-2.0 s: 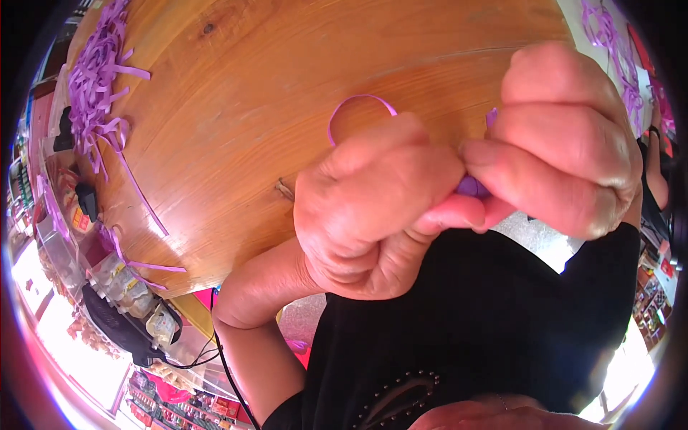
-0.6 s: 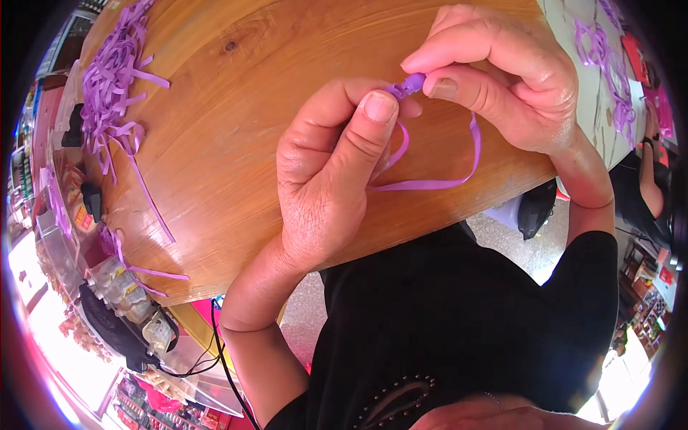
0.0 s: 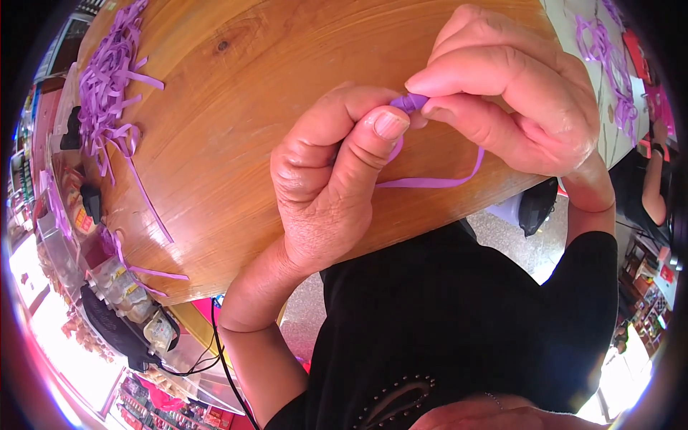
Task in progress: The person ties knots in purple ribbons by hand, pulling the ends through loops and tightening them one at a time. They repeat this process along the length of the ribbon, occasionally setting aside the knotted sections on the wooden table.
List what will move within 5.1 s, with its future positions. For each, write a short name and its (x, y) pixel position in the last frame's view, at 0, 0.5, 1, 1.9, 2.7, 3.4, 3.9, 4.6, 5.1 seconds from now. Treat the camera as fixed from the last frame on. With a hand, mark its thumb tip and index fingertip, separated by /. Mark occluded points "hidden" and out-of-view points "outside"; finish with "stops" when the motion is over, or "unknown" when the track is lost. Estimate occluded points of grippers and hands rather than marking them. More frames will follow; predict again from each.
purple ribbon with clasp: (410, 103) (412, 114) (400, 94) (389, 99) (425, 120) (378, 82) (392, 98) (406, 62) (407, 146)
left hand: (394, 119)/(411, 113) (400, 130)/(409, 113) (387, 105)/(396, 87) (366, 127)/(372, 88) (404, 138)/(409, 111) (363, 91)/(372, 82) (340, 98)/(355, 79) (399, 75)/(395, 18) (368, 163)/(395, 115)
right hand: (431, 116)/(420, 79) (452, 122)/(445, 94) (430, 126)/(422, 119) (439, 112)/(403, 87) (432, 116)/(424, 94) (414, 95)/(409, 84) (410, 102)/(376, 65) (438, 57)/outside (450, 170)/(433, 132)

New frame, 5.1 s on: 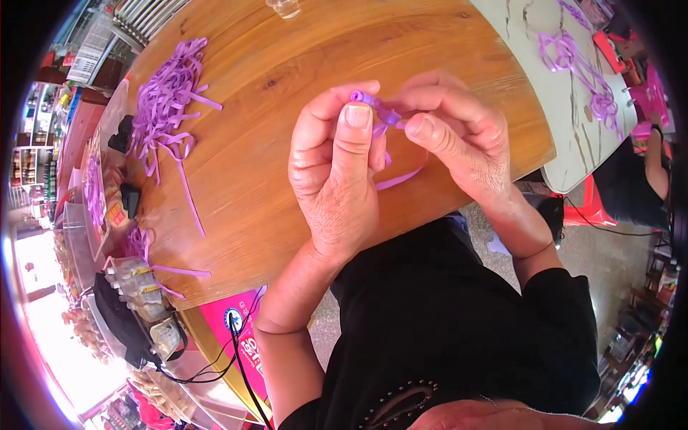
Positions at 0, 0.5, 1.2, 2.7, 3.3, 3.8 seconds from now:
purple ribbon with clasp: (378, 111) (382, 159) (388, 126) (375, 154) (383, 162) (373, 140)
left hand: (356, 108)/(368, 91) (240, 126)/(269, 106) (338, 155)/(345, 129) (360, 170)/(352, 154) (373, 171)/(360, 164) (370, 159)/(356, 145)
right hand: (409, 128)/(397, 111) (578, 54)/(549, 26) (405, 135)/(391, 99) (394, 156)/(384, 139) (403, 165)/(387, 142) (393, 146)/(374, 124)

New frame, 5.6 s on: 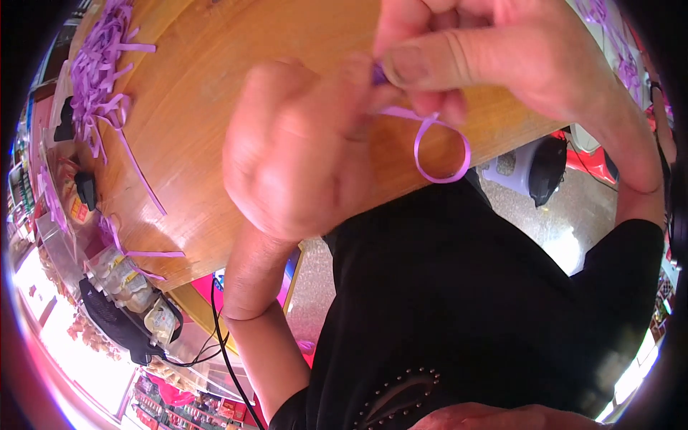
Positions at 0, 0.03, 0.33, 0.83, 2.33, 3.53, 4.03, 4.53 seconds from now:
purple ribbon with clasp: (380, 74) (359, 60) (338, 31) (351, 49) (338, 103) (302, 6) (338, 11) outside
left hand: (348, 75)/(349, 68) (339, 66)/(335, 58) (312, 48)/(298, 27) (323, 43)/(319, 27) (303, 81)/(309, 46) outside/(300, 3) outside/(340, 2) (240, 6)/(254, 1)
right hand: (383, 69)/(394, 76) (374, 57)/(384, 63) (362, 38)/(340, 25) (384, 23)/outside (342, 38)/(361, 10) outside (352, 13)/outside outside

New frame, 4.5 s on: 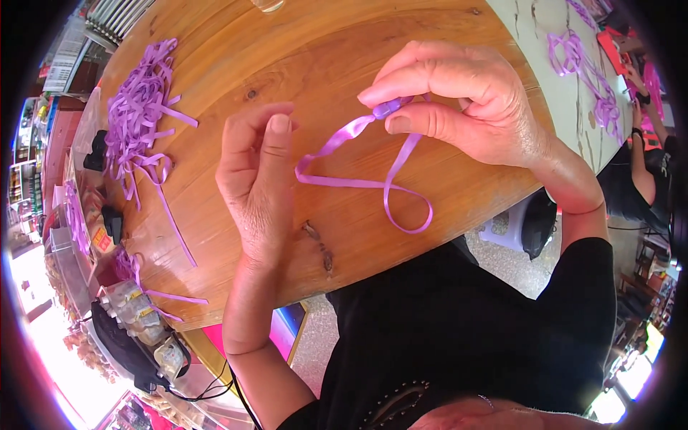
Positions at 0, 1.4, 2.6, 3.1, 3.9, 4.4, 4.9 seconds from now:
purple ribbon with clasp: (387, 109) (461, 40) stops
purple ribbon: hidden (104, 172) (344, 187) (338, 143) (364, 128) (368, 128) (369, 118)
left hand: (279, 119)/(288, 112) (96, 181)/(101, 177) (331, 153)/(308, 109) (296, 144)/(286, 124) (340, 133)/(344, 132) (348, 135)/(347, 128) (353, 127)/(349, 119)
right hand: (400, 123)/(372, 100) (366, 117)/(343, 99) (346, 164)/(331, 142) (397, 132)/(388, 120) (392, 126)/(372, 103) (384, 142)/(366, 112) (405, 112)/(391, 96)

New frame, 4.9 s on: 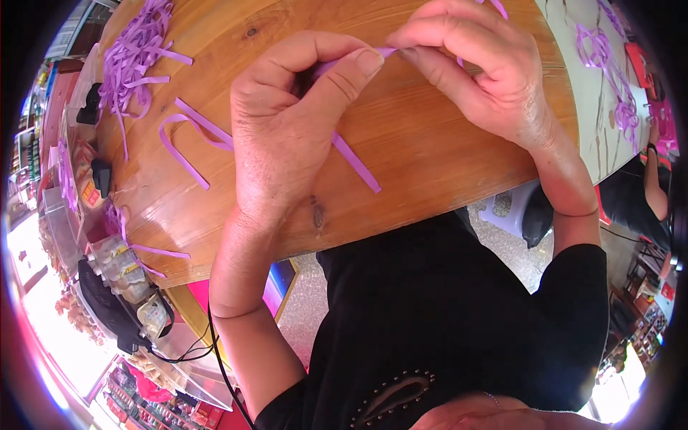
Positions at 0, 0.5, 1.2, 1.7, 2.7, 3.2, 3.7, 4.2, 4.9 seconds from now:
purple ribbon: (386, 52) (413, 56) (399, 54) (407, 71) (390, 48) (394, 59) (382, 55) (397, 62) (386, 59)
left hand: (365, 57)/(361, 51) (393, 58)/(386, 44) (377, 66)/(372, 59) (381, 70)/(375, 60) (386, 64)/(386, 52) (391, 63)/(392, 60) (375, 60)/(373, 50) (379, 68)/(376, 51) (370, 70)/(366, 54)
right hand: (428, 52)/(414, 32) (437, 64)/(409, 52) (425, 58)/(404, 37) (426, 86)/(406, 78) (413, 51)/(399, 23) (425, 57)/(399, 23) (423, 65)/(422, 39) (452, 88)/(451, 66) (432, 64)/(427, 41)

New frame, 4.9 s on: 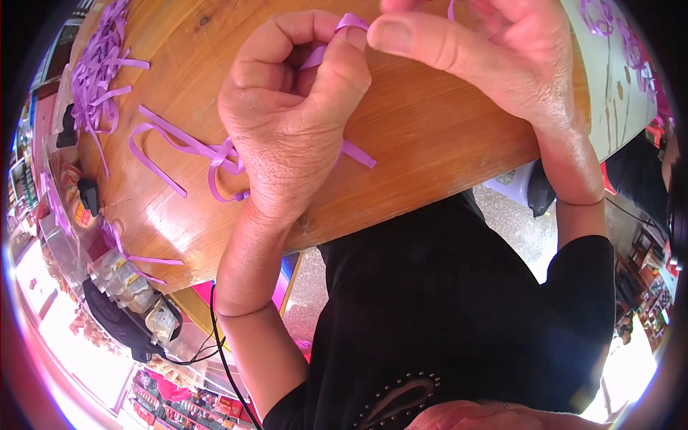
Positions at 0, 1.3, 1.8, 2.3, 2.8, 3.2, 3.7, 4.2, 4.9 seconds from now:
purple ribbon: (353, 23) (367, 18) (356, 28) (368, 32) (367, 39) outside (348, 22) (369, 31) (331, 6)
left hand: (336, 40)/(330, 21) (355, 37)/(356, 21) (325, 36)/(348, 22) (351, 39)/(366, 34) (349, 29)/(357, 22) (301, 23)/(295, 16) (313, 30)/(301, 21) (358, 31)/(344, 19) (354, 31)/(343, 22)
right hand: (414, 22)/outside (416, 3)/outside (392, 20)/(387, 2) (388, 9)/outside (400, 22)/outside outside (399, 27)/(378, 11) (392, 37)/(369, 30) (415, 30)/outside

